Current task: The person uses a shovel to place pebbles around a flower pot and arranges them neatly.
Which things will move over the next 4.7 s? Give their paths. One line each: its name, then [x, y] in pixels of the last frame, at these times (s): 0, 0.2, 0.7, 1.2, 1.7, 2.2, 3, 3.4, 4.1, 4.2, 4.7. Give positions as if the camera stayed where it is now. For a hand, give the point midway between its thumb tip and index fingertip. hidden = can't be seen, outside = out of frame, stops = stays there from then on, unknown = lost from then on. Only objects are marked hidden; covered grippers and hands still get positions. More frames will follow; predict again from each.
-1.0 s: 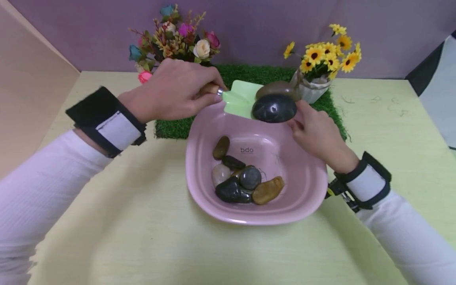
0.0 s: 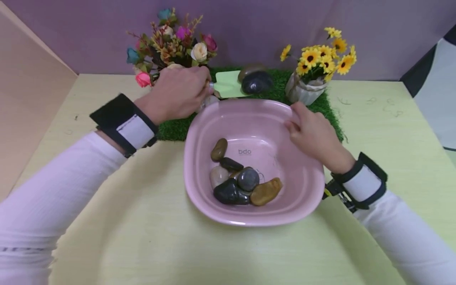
light green shovel with wooden handle: [228, 84] [227, 84] [223, 88] [221, 88] [217, 92] [218, 94] [217, 98] [220, 96] [230, 90] [233, 89] [239, 64]
large black oval pebble: [257, 82] [255, 82] [250, 85] [247, 82] [243, 89] [245, 95] hidden hidden hidden hidden hidden
gray-brown oval pebble: [252, 70] [250, 70] [244, 73] [240, 72] [237, 79] [240, 87] [241, 95] [241, 95] hidden hidden hidden
left hand: [210, 87] [208, 87] [207, 94] [207, 96] [205, 100] [205, 103] [205, 104] [209, 101] [211, 92] [214, 89] [221, 54]

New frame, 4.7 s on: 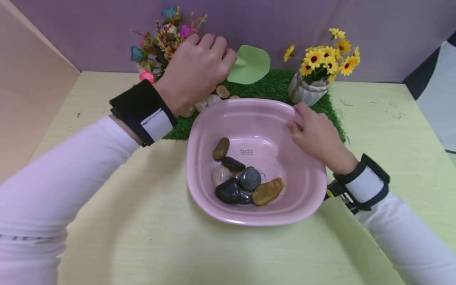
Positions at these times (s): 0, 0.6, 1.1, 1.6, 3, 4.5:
light green shovel with wooden handle: [243, 63] [248, 74] [238, 136] [248, 140] [248, 165] [255, 171]
large tan pebble: [268, 191] [268, 191] [268, 191] [268, 191] [277, 194] [283, 193]
round gray pebble: [249, 178] [249, 178] [249, 178] [249, 178] [249, 202] [252, 202]
glossy dark oblong pebble: [244, 196] [244, 196] [244, 196] [244, 196] [242, 189] [246, 187]
left hand: [226, 53] [229, 46] [240, 114] [242, 121] [245, 149] [246, 157]

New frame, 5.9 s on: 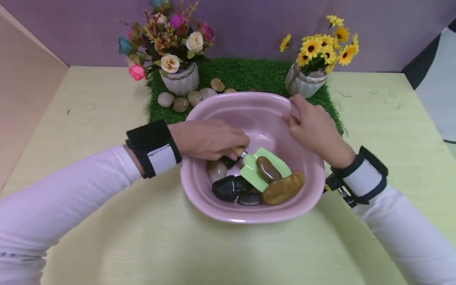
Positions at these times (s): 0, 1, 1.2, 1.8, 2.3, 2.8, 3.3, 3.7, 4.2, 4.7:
light green shovel with wooden handle: [254, 166] [255, 159] [254, 153] [254, 139] [249, 120] [245, 103] [241, 82] [236, 66] [243, 58] [240, 67]
large tan pebble: [284, 188] [288, 181] [288, 175] [293, 160] [289, 138] [287, 113] [284, 82] [276, 65] [280, 55] [273, 63]
glossy brown oblong pebble: [268, 169] [269, 155] [269, 148] [270, 133] [264, 113] [259, 93] [254, 70] [246, 54] [252, 46] [248, 57]
left hand: [239, 157] [239, 151] [235, 143] [233, 129] [227, 111] [221, 97] [216, 79] [208, 63] [217, 53] [220, 68]

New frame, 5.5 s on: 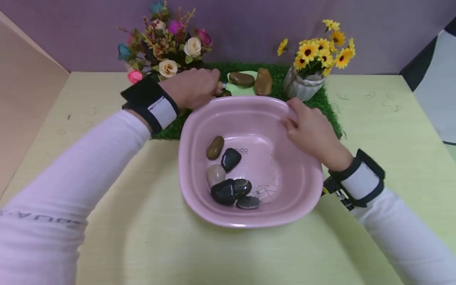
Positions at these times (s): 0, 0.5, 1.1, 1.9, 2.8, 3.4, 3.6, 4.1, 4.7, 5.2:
light green shovel with wooden handle: [237, 88] [234, 90] [232, 92] [239, 89] [249, 89] [252, 83] [257, 76] [239, 99] [227, 131] [237, 150]
large tan pebble: [263, 82] [260, 86] [260, 89] [255, 95] hidden hidden hidden hidden hidden hidden
black triangular pebble: [231, 159] [231, 159] [231, 159] [231, 159] [231, 159] [231, 159] [231, 159] [231, 159] [231, 159] [243, 173]
left hand: [217, 91] [217, 98] [215, 98] [221, 96] [226, 86] [229, 84] [230, 76] [214, 90] [212, 113] [226, 127]

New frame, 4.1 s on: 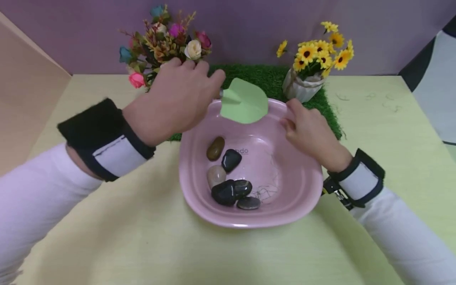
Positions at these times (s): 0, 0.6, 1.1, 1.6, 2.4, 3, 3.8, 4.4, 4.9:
light green shovel with wooden handle: [239, 100] [227, 132] [237, 151] [239, 165] [235, 165] [234, 172] [246, 159] [252, 154] [252, 164]
round gray pebble: [248, 203] [248, 203] [256, 202] [271, 197] [267, 185] [269, 178] [269, 178] [266, 171] [270, 173]
black triangular pebble: [231, 160] [231, 160] [243, 174] [252, 188] [245, 193] [254, 194] [269, 192] stops
black teardrop pebble: [222, 192] [222, 192] [222, 192] [221, 191] [217, 184] [210, 186] [217, 192] stops
glossy dark oblong pebble: [242, 188] [242, 188] [243, 192] [238, 199] [230, 201] [233, 201] [243, 192] stops
left hand: [214, 91] [212, 115] [226, 128] [230, 146] [230, 139] [226, 154] [230, 136] [236, 137] [238, 153]

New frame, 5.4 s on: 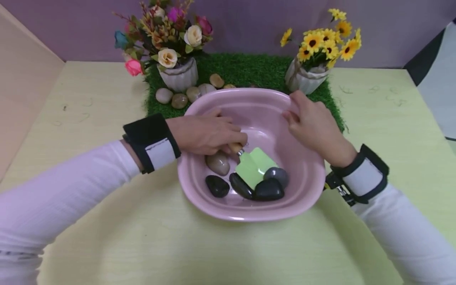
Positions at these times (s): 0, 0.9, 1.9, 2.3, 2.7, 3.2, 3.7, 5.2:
light green shovel with wooden handle: [252, 165] [263, 160] [258, 160] [258, 161] [253, 162] [255, 162] [256, 159] [256, 118]
round gray pebble: [276, 176] [292, 167] [276, 159] [275, 158] [272, 160] [273, 161] [274, 158] [280, 111]
black triangular pebble: [269, 189] [287, 181] [276, 178] [277, 176] [271, 178] [284, 176] [285, 173] [295, 123]
left hand: [236, 154] [242, 145] [243, 142] [245, 148] [242, 154] [242, 156] [242, 153] [240, 115]

